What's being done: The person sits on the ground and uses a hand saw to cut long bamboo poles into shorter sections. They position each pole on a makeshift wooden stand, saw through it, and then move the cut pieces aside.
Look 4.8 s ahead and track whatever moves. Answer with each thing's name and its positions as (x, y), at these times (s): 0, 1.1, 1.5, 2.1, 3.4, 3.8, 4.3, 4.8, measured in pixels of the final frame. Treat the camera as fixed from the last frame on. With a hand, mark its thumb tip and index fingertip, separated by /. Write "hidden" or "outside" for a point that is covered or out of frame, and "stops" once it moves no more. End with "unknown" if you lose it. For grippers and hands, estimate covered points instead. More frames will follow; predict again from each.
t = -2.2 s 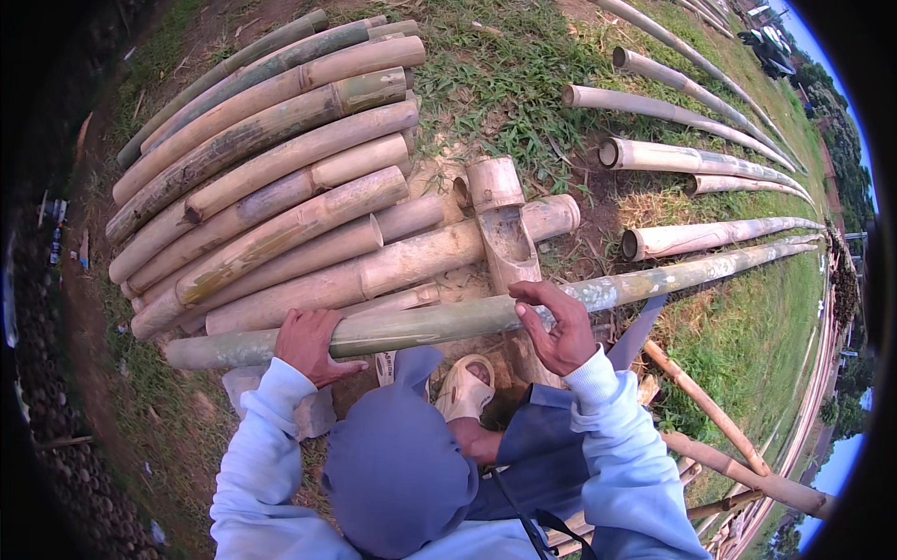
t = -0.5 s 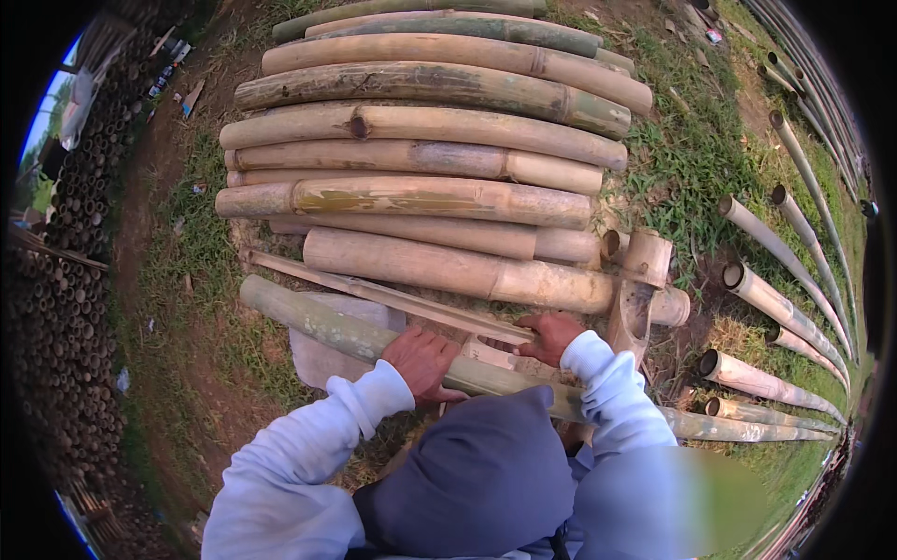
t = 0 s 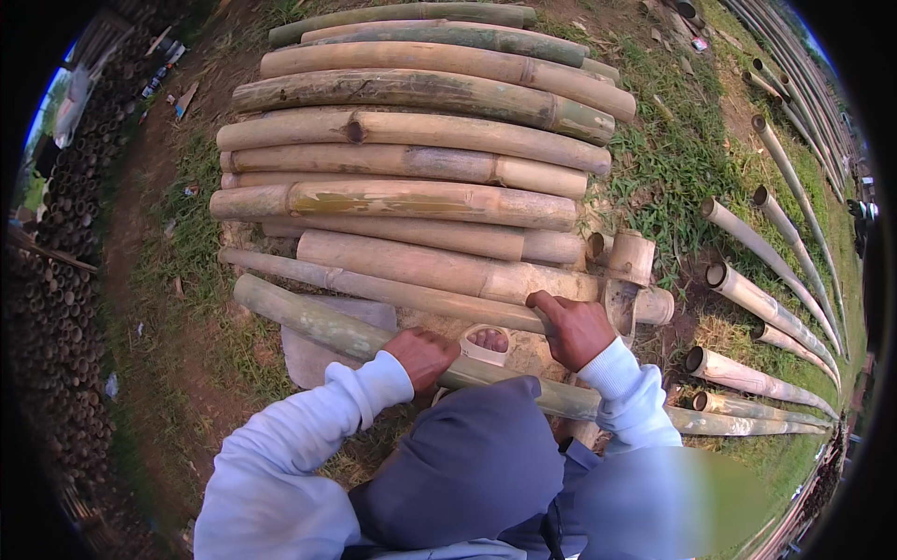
long green bamboo pole with white patches: (540, 393) (658, 392) stops
thin tan bamboo measuring stick: (392, 291) (621, 286) (612, 277) (614, 314) (555, 229) (400, 316) (391, 309) (398, 309)
left hand: (435, 373)/(441, 352) (521, 515)/(551, 447) outside outside (436, 339)/(444, 309) (365, 279)/(388, 279) (342, 276)/(357, 276) (368, 292)/(372, 304)
right hand: (553, 328)/(535, 301) (595, 433)/(612, 427) (578, 426)/(591, 420) (578, 429)/(594, 422) (605, 431)/(617, 418) (594, 400)/(597, 369) (564, 385)/(570, 351) (565, 379)/(575, 347)

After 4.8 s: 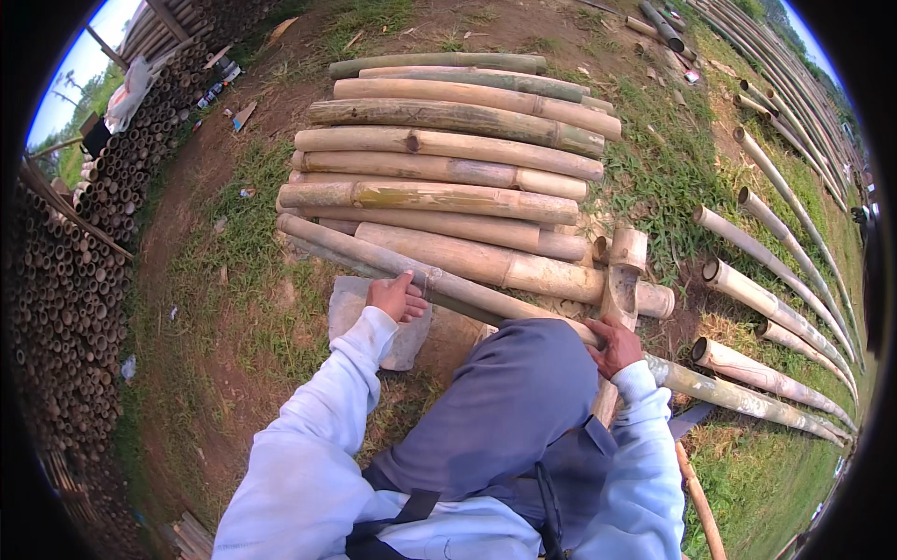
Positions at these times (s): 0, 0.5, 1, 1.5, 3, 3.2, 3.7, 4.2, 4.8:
long green bamboo pole with white patches: (666, 374) (666, 374) (666, 374) (666, 374) (666, 374) (666, 374) (662, 370) (669, 351) (648, 346)
thin tan bamboo measuring stick: (435, 280) (439, 290) (461, 295) (532, 309) (533, 317) (531, 315) (527, 312) (469, 261) (444, 263)
hand saw: (687, 421) (687, 421) (687, 421) (687, 421) (668, 439) (681, 450) (714, 494) (766, 494) (692, 386)
left hand: (408, 273)/(409, 287) (511, 322)/(518, 292) (525, 324)/(525, 311) (519, 319)/(524, 296) (521, 327)/(526, 306) (518, 326)/(525, 305) (514, 324)/(516, 303) (532, 314)/(535, 286) (502, 296)/(512, 276)
right hand: (576, 350)/(583, 321) (563, 349)/(570, 322) (637, 402)/(665, 379) (634, 479)/(634, 473) (562, 464)/(568, 467) (589, 470)/(595, 473) (648, 524)/(649, 528) (658, 559)/outside (579, 459)/(586, 463)

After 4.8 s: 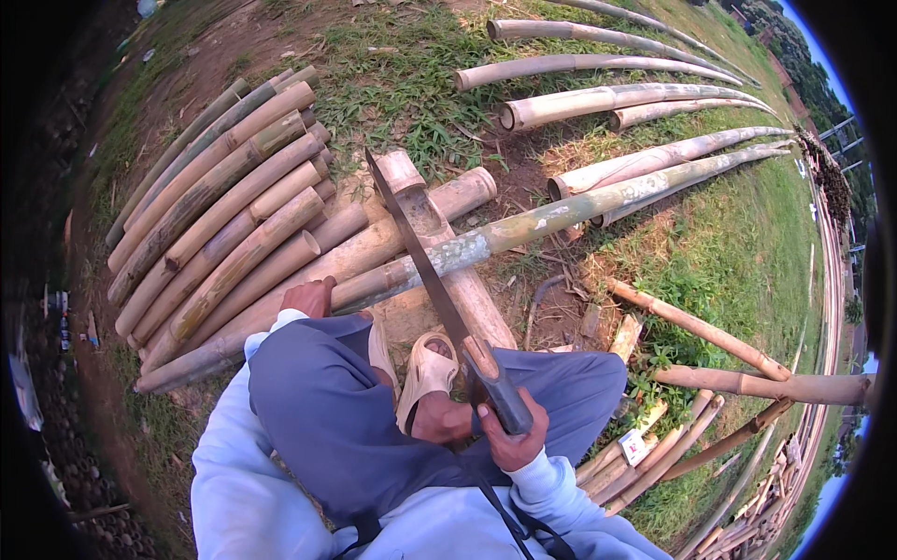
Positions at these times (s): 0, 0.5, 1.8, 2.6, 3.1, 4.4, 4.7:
hand saw: (451, 315) (429, 321) (413, 268) (430, 331) (433, 328) (425, 318) (417, 273)
left hand: (330, 308)/(327, 284) (356, 317)/(328, 291) (369, 318)/(335, 288) (362, 322)/(328, 292) (363, 322)/(335, 287) (362, 321)/(327, 292) (368, 317)/(334, 284)
right hand: (481, 407)/(494, 404) (463, 416)/(475, 405) (442, 364)/(449, 361) (467, 431)/(467, 412) (469, 424)/(467, 406) (462, 422)/(460, 401) (447, 379)/(450, 365)

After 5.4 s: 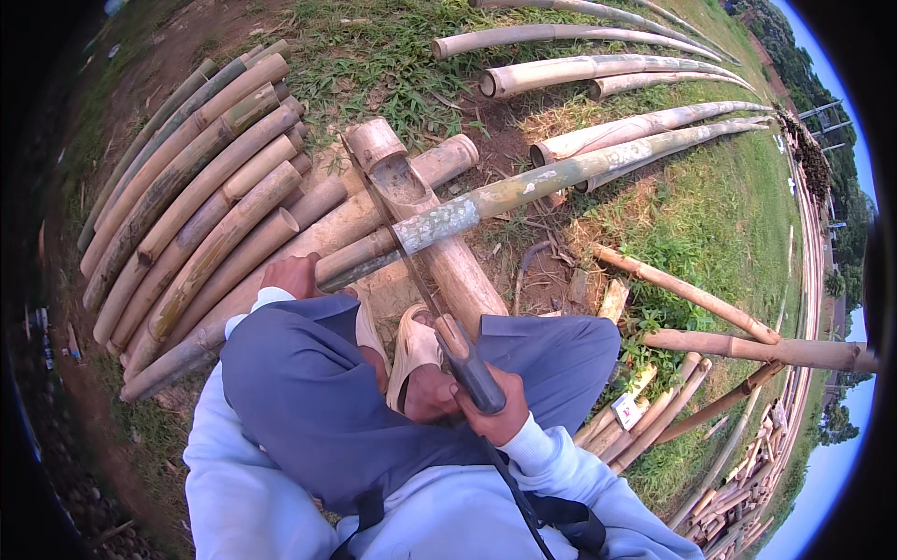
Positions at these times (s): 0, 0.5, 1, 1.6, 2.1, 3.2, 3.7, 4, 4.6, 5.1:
hand saw: (425, 283) (419, 264) (404, 238) (426, 283) (421, 269) (433, 310) (442, 309) (415, 247) (405, 233) (410, 232)
right hand: (463, 397)/(460, 375) (452, 378)/(453, 362) (441, 351)/(445, 339) (463, 396)/(459, 370) (455, 380)/(455, 363) (459, 391)/(457, 366) (473, 408)/(468, 383) (444, 342)/(446, 330) (430, 323)/(433, 310) (435, 331)/(437, 318)

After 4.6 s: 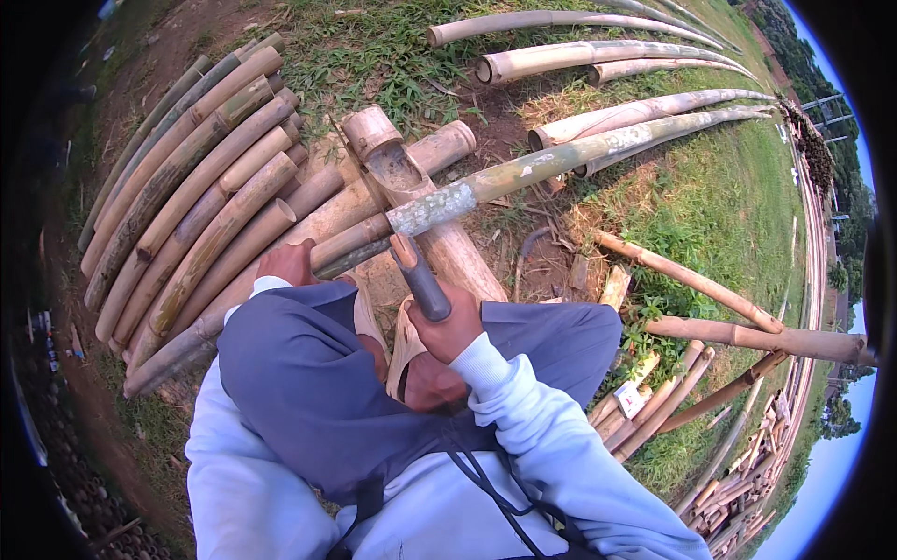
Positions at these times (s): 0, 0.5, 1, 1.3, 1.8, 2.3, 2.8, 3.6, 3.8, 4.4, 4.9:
hand saw: (388, 220) (393, 219) (399, 226) (457, 348) (442, 327) (440, 323) (435, 317) (390, 220) (413, 280) (430, 313) (434, 318)
right hand: (416, 310)/(420, 296) (422, 318)/(425, 304) (435, 328)/(436, 317) (490, 434)/(483, 402) (480, 418)/(474, 389) (479, 417)/(476, 393) (474, 411)/(470, 386) (422, 313)/(423, 294) (454, 381)/(451, 357) (462, 395)/(460, 372) (476, 410)/(470, 387)

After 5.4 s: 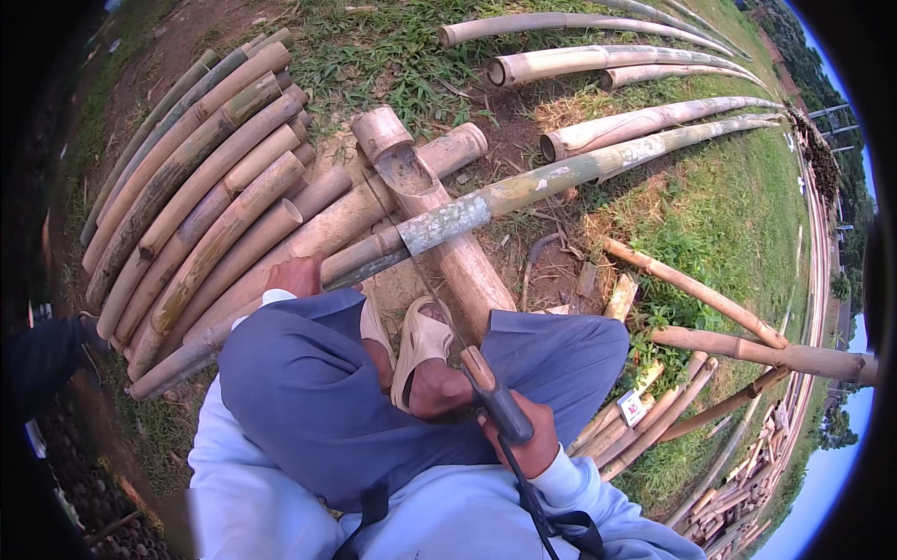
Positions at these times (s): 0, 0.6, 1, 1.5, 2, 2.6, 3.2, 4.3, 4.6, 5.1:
thin tan bamboo measuring stick: (255, 308) (256, 307) (255, 304) (256, 300) (258, 298) (260, 302) (261, 306) (259, 306) (264, 301) (317, 262)
hand saw: (447, 316) (460, 340) (433, 282) (420, 256) (414, 238) (435, 282) (454, 325) (443, 307) (419, 250) (405, 251)
left hand: (353, 290)/(314, 266) (355, 293)/(315, 267) (357, 291)/(319, 265) (361, 289)/(322, 263) (355, 285)/(320, 257) (356, 289)/(319, 263) (358, 295)/(323, 267) (344, 295)/(316, 262) (344, 292)/(317, 257) (333, 283)/(309, 246)
right hand: (483, 414)/(481, 386) (492, 428)/(484, 399) (470, 388)/(466, 364) (457, 361)/(456, 340) (448, 341)/(452, 329) (466, 386)/(466, 365) (486, 414)/(481, 387) (477, 397)/(474, 378) (452, 349)/(455, 337) (441, 340)/(444, 328)

